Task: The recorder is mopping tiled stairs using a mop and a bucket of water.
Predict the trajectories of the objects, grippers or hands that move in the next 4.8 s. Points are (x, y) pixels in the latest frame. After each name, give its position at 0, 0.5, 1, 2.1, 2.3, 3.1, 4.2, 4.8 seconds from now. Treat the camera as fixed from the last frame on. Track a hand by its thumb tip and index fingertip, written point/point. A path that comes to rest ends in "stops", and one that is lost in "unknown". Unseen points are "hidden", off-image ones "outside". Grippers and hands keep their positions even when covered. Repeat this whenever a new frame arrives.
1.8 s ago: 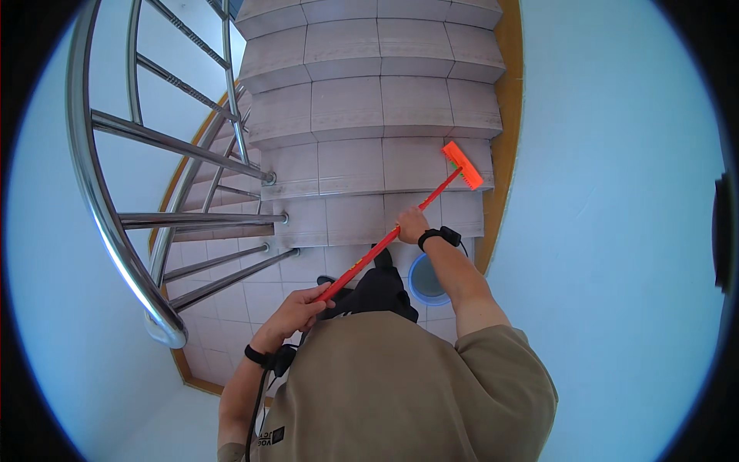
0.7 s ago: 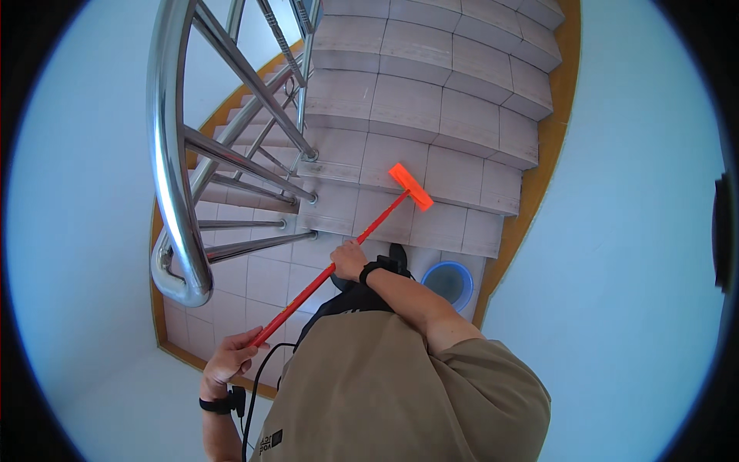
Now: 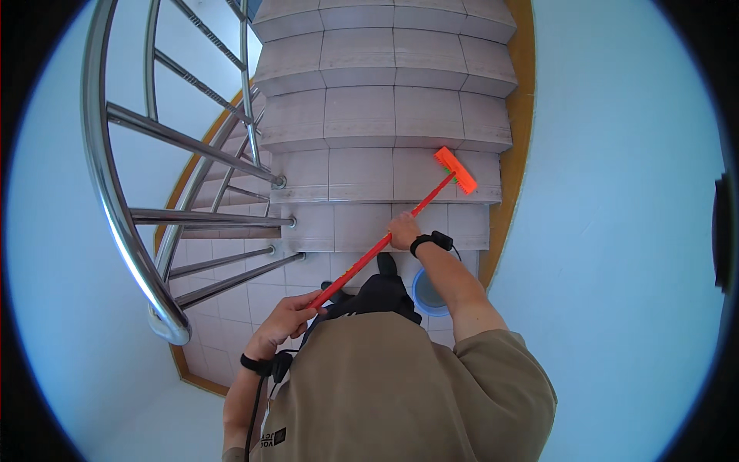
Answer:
red long-handled brush with orange head: (418, 209) (412, 210) (345, 227) (395, 232) (425, 224) (379, 245) (401, 214) (387, 233)
left hand: (314, 313)/(321, 294) (309, 316)/(314, 298) (267, 351)/(271, 334) (293, 339)/(300, 321) (320, 322)/(328, 303) (278, 356)/(283, 338) (306, 325)/(312, 306) (295, 350)/(300, 331)
right hand: (390, 235)/(394, 233) (385, 237)/(388, 236) (333, 258)/(336, 255) (371, 260)/(374, 256) (397, 250)/(400, 246) (356, 272)/(361, 269) (378, 240)/(381, 238) (364, 258)/(369, 256)

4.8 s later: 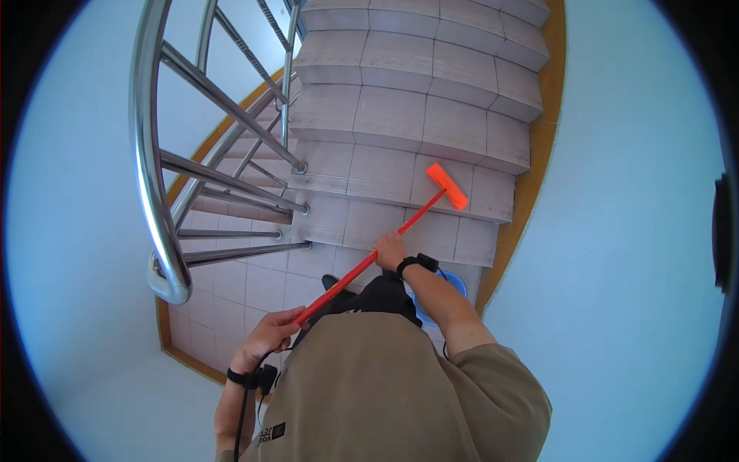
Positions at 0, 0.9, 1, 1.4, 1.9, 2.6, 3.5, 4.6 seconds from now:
red long-handled brush with orange head: (404, 229) (348, 236) (358, 226) (369, 219) (327, 246) (342, 205) (334, 258) (427, 339)
left hand: (298, 328)/(305, 310) (254, 346)/(259, 330) (268, 338)/(274, 320) (286, 335)/(291, 319) (251, 370)/(255, 353) (293, 337)/(292, 318) (268, 405)/(272, 382) (364, 400)/(372, 388)
right hand: (375, 252)/(380, 251) (332, 264)/(334, 261) (343, 253)/(343, 250) (355, 248)/(354, 244) (315, 276)/(316, 270) (337, 237)/(336, 233) (317, 290)/(317, 283) (405, 342)/(409, 340)

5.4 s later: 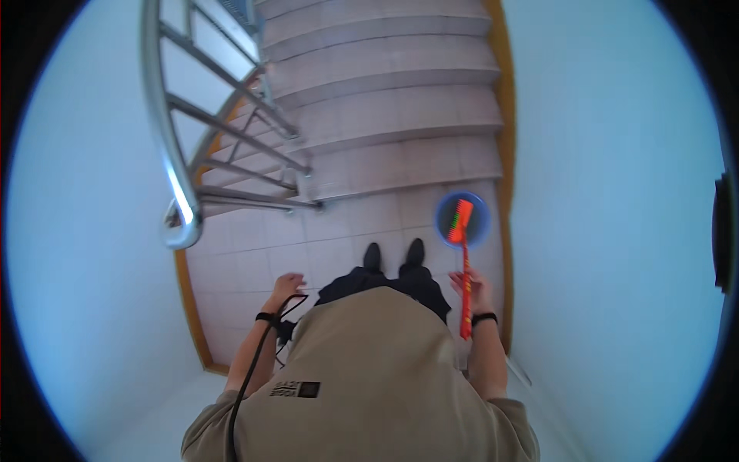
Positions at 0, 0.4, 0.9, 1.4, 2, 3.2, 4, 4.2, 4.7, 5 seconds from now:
red long-handled brush with orange head: (465, 262) (454, 273) (455, 281) (458, 279) (460, 281) (461, 289) (489, 254) (499, 230) (487, 232) (464, 236)
left hand: (301, 277)/(303, 273) (176, 189)/(163, 179) (190, 157)/(170, 155) (186, 158)/(170, 158) (184, 157)/(167, 158) stops
right hand: (472, 276)/(467, 269) (451, 308)/(451, 311) (443, 313)/(444, 312) (447, 318)/(451, 316) (451, 319)/(455, 314) (452, 329)/(452, 325) (486, 307)/(487, 300) (500, 280)/(498, 275) (487, 277)/(489, 268) (470, 284)/(474, 272)

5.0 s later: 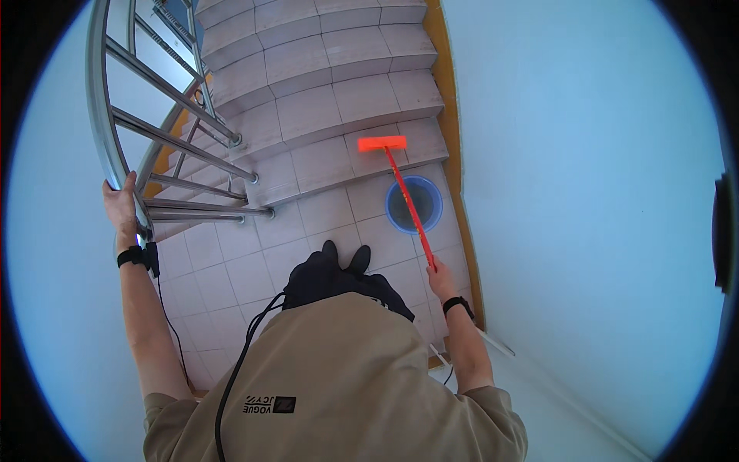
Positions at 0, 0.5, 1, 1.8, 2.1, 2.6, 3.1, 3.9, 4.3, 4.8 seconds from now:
red long-handled brush with orange head: (416, 218) (380, 225) (346, 231) (312, 232) (337, 244) (381, 225) (406, 214) (433, 213) (445, 204) (456, 206)
left hand: (133, 173)/(111, 179) (132, 172)/(115, 179) (136, 171)/(114, 178) (140, 165)/(121, 172) (138, 166)/(119, 172) (134, 171)/(114, 176) (130, 172)/(111, 178) (125, 178)/(104, 189) (120, 190)/(101, 211) (119, 183)/(99, 210)
right hand: (429, 266)/(431, 253) (400, 279)/(403, 266) (371, 281)/(374, 267) (336, 276)/(339, 264) (360, 292)/(363, 279) (392, 281)/(398, 269) (414, 264)/(420, 252) (438, 265)/(442, 257) (448, 246)/(450, 233) (469, 278)/(468, 265)

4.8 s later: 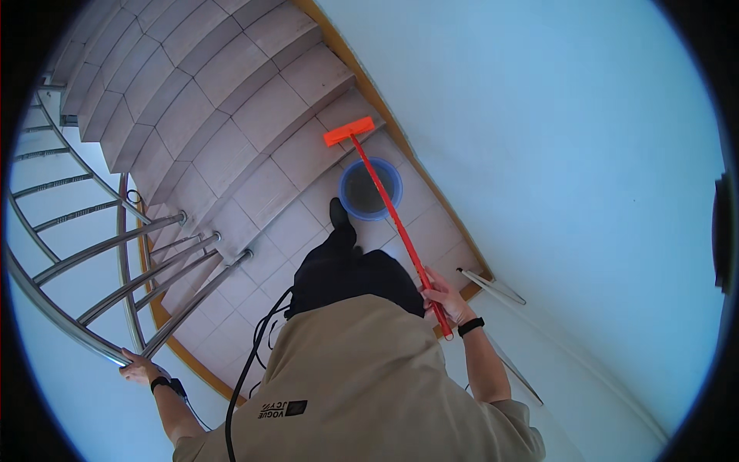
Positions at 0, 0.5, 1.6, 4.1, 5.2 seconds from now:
red long-handled brush with orange head: (393, 213) (416, 207) (390, 145) hidden (336, 225)
blue plastic basin: (371, 189) (371, 189) (371, 189) (320, 271) (264, 374)
left hand: (122, 347)/(123, 368) (270, 267)/(268, 261) (414, 147)/(402, 131) (335, 291)/(334, 287) (296, 373)/(294, 369)
right hand: (426, 293)/(428, 269) (453, 276)/(446, 253) (456, 203)/(448, 183) unknown

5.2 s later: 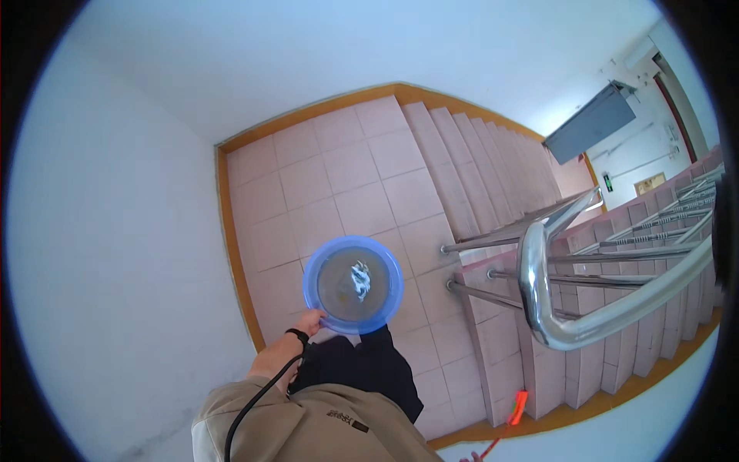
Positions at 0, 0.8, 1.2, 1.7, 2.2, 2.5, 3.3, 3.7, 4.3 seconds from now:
red long-handled brush with orange head: (490, 448) (472, 434) (406, 427) (363, 445) (353, 421) (339, 405) (359, 434) (407, 434) (466, 460)
blue plastic basin: (353, 284) (365, 192) (362, 172) (357, 161) stops
left hand: (330, 313)/(330, 305) (338, 227)/(338, 222) (340, 204)/(340, 203) (341, 190)/(341, 188) (338, 195)/(338, 198) (336, 207)/(335, 214) (416, 269)/(417, 269) (445, 336)/(444, 336) (471, 414)/(465, 409)
right hand: (479, 457)/(473, 456) (457, 459)/(453, 461) outside outside outside (284, 450)/(286, 445) (290, 445)/(298, 443) (321, 433)/(331, 432) outside

